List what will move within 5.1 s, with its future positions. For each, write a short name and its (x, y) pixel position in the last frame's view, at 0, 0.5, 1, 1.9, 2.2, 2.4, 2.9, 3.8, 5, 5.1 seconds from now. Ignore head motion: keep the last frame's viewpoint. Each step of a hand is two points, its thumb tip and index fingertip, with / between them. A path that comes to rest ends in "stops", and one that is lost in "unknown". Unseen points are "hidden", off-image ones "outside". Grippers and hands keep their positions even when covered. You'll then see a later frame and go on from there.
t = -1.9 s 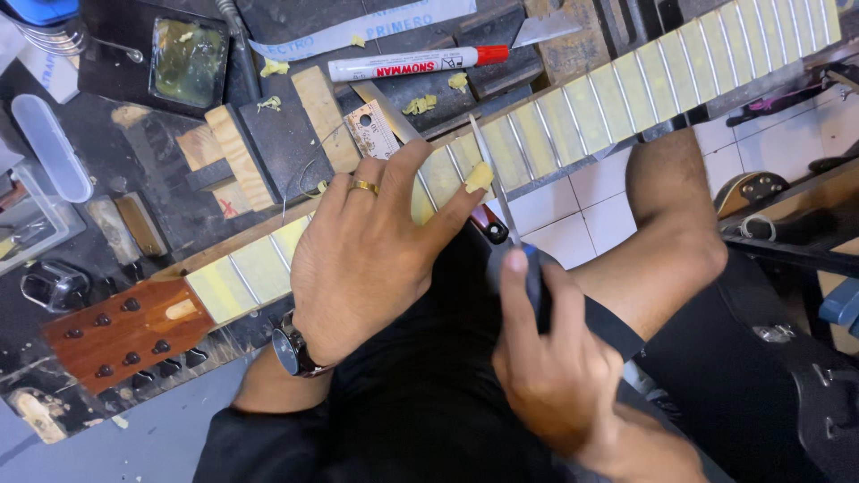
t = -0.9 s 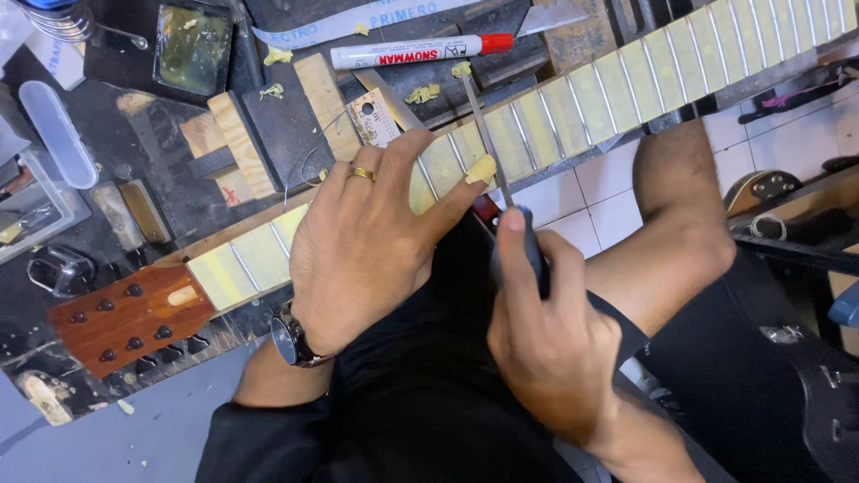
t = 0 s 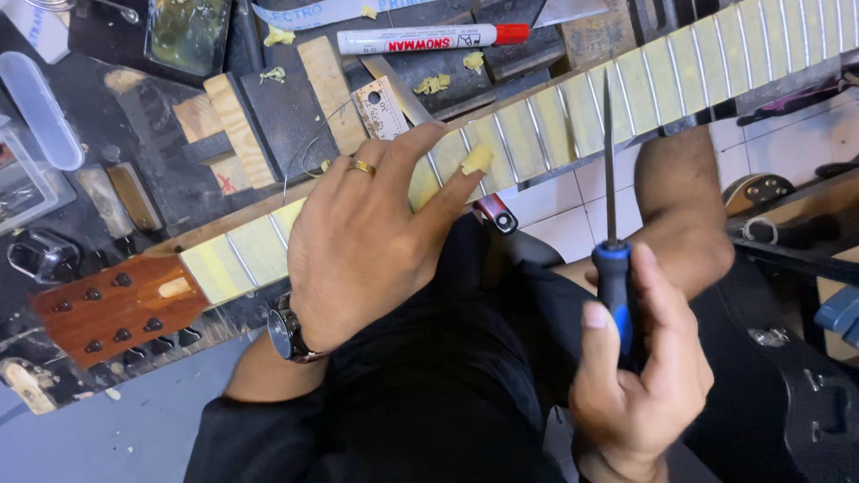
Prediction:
metal file with black and blue handle: (612, 231) (612, 249) (555, 263) (537, 229) (508, 161) (546, 264) (549, 273) (542, 225) (544, 266) (538, 262)
left hand: (442, 182)/(473, 172) (498, 199)/(481, 120) (427, 183)/(487, 188) (456, 181)/(488, 175) (443, 174)/(490, 179) (438, 171)/(495, 169) (464, 183)/(494, 176) (447, 176)/(495, 191) (427, 174)/(499, 185) (463, 184)/(503, 184)
right hand: (590, 297)/(630, 254) (621, 313)/(647, 269) (582, 336)/(580, 278) (561, 303)/(557, 244) (537, 256)/(531, 203) (554, 317)/(559, 275) (572, 325)/(568, 279) (568, 290)/(568, 238) (568, 327)/(567, 271) (558, 314)/(561, 268)

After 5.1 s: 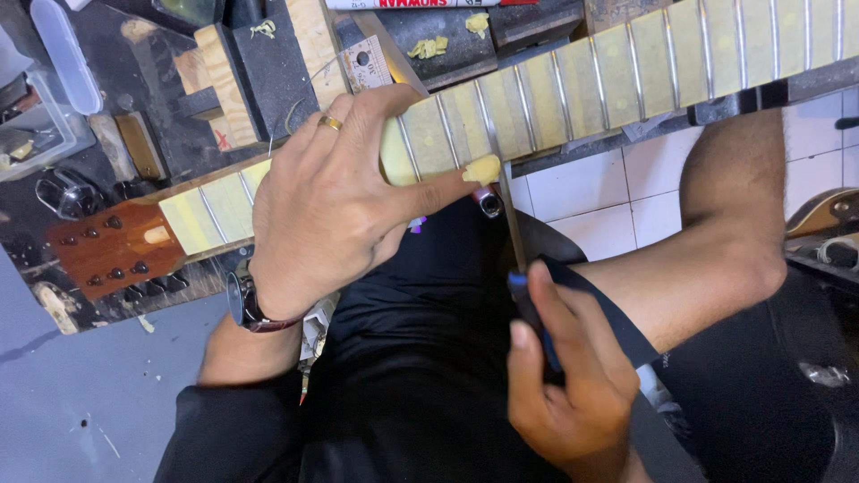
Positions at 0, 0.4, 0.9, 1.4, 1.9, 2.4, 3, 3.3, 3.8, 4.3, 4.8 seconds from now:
metal file with black and blue handle: (518, 258) (524, 268) (522, 265) (522, 262) (507, 194) (499, 146) (574, 195) (605, 223) (580, 264) (518, 264) (551, 254)
left hand: (443, 163)/(487, 167) (416, 148)/(478, 165) (420, 146)/(474, 163) (417, 152)/(464, 155) (414, 155)/(465, 143) (425, 156)/(460, 140) (431, 175)/(454, 134) (440, 179)/(452, 133) (448, 177)/(448, 127) (445, 178)/(441, 125) (449, 175)/(438, 125)
right hand: (532, 317)/(542, 268) (530, 327)/(542, 285) (529, 325)/(542, 285) (538, 313)/(539, 270) (535, 281)/(536, 217) (523, 250)/(523, 178) (571, 289)/(589, 214) (607, 306)/(635, 243) (576, 338)/(608, 281) (518, 342)/(546, 279) (556, 328)/(577, 269)

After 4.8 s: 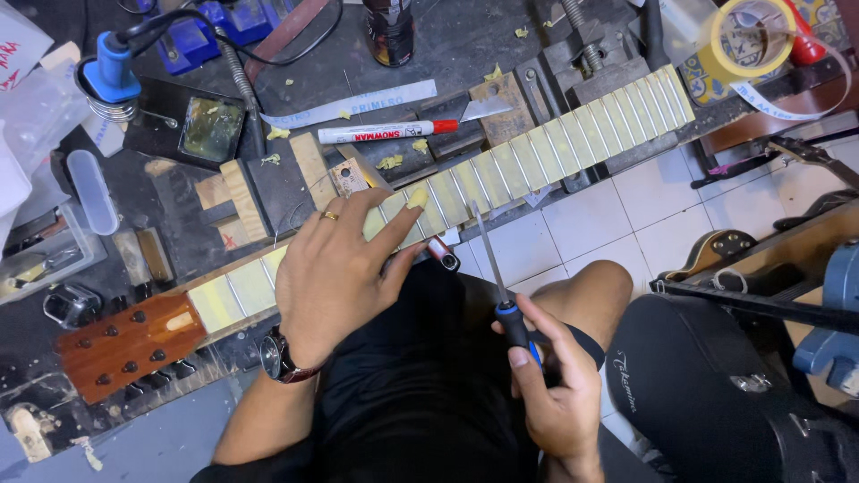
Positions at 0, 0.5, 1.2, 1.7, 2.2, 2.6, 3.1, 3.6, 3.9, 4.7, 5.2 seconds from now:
metal file with black and blue handle: (502, 291) (516, 276) (509, 284) (532, 332) (528, 332) (541, 302) (509, 283) (511, 286) (520, 245) (501, 239) (504, 229)
left hand: (422, 244)/(411, 211) (425, 249)/(412, 199) (424, 250)/(408, 204) (431, 249)/(400, 194) (434, 253)/(403, 193) (439, 242)/(408, 194) (405, 231)/(467, 220) (390, 230)/(470, 211) (401, 222)/(464, 216) (410, 222)/(468, 224) (413, 231)/(457, 221)
right hand: (517, 346)/(523, 299) (533, 323)/(535, 278) (529, 337)/(529, 293) (533, 390)/(554, 345) (526, 389)/(547, 345) (540, 363)/(559, 316) (520, 335)/(519, 306) (520, 320)/(512, 296) (521, 297)/(526, 259) (518, 290)/(514, 248) (504, 279)/(525, 235)

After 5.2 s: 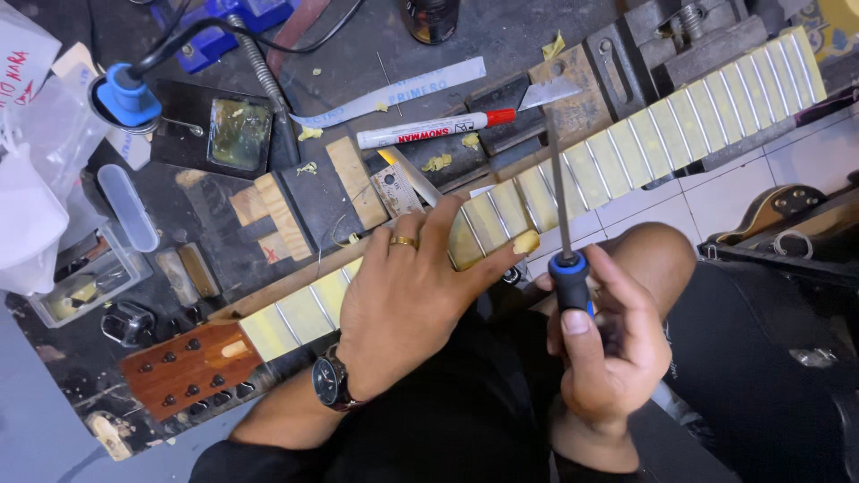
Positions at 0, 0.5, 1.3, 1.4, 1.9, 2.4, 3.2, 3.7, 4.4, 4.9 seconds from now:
metal file with black and blue handle: (565, 244) (611, 285) (698, 208) (699, 212) (680, 233) (663, 229) (658, 228) (649, 228) (641, 223) (638, 225)
left hand: (463, 254)/(513, 243) (421, 262)/(512, 247) (452, 255)/(514, 247) (440, 255)/(513, 244) (449, 257)/(513, 244) (463, 258)/(513, 244) (464, 260)/(506, 246) (460, 258)/(505, 238) (460, 261)/(510, 230) (460, 251)/(512, 233)
right hand: (567, 304)/(590, 250) (574, 330)/(603, 274) (673, 237)/(665, 205) (666, 233)/(663, 210) (628, 237)/(643, 243) (614, 237)/(629, 241) (607, 237)/(622, 242) (600, 236)/(616, 241) (592, 234)/(606, 239) (590, 236)/(605, 240)

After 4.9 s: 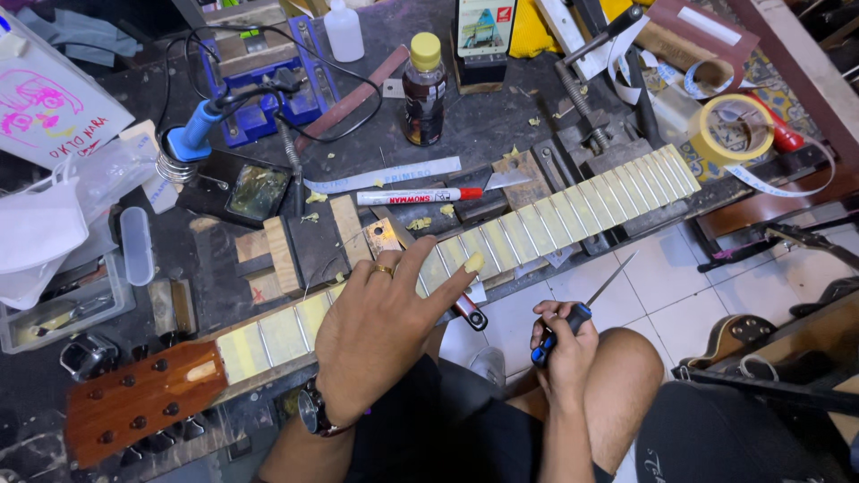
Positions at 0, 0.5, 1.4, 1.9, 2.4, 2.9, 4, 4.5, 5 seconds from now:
metal file with black and blue handle: (587, 306) (588, 307) (587, 308) (586, 309) (586, 309) (583, 307) (533, 359) (502, 354) (492, 312)
left hand: (424, 289)/(467, 268) (422, 289)/(462, 274) (423, 288)/(465, 273) (428, 288)/(465, 270) (429, 290)/(467, 272) (428, 288)/(468, 269) (414, 314)/(429, 288) (396, 293)/(447, 289) (386, 306)/(462, 275)
right hand: (547, 316)/(560, 320) (548, 317)/(561, 322) (546, 320)/(560, 324) (546, 321)/(559, 324) (546, 321)/(558, 325) (542, 321)/(555, 322) (532, 433)/(555, 368) (518, 412)/(524, 370) (512, 370)/(501, 334)

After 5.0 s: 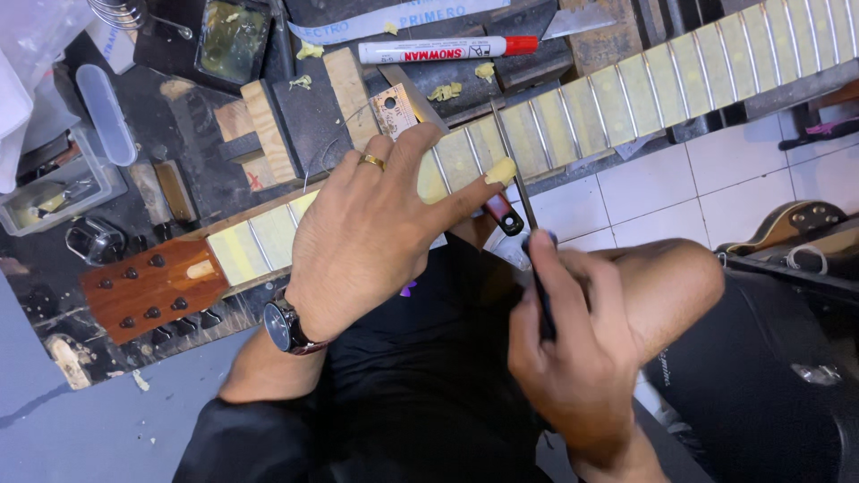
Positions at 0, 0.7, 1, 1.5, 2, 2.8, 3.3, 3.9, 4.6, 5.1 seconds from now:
metal file with black and blue handle: (530, 221) (543, 258) (543, 258) (541, 255) (522, 188) (508, 244) (487, 181) (525, 275) (506, 202) (504, 222)
left hand: (398, 203)/(495, 169) (417, 198)/(485, 177) (419, 197)/(494, 171) (395, 199)/(486, 178) (408, 198)/(491, 172) (389, 220)/(459, 194) (403, 197)/(458, 185) (401, 189)/(450, 180) (406, 194)/(459, 177) (409, 195)/(463, 187)
right hand: (546, 291)/(539, 251) (566, 318)/(547, 273) (554, 304)/(552, 268) (555, 314)/(547, 279) (537, 259)/(535, 199) (521, 305)/(526, 260) (508, 256)/(501, 201) (549, 324)/(549, 267) (522, 274)/(528, 212) (523, 292)/(530, 234)

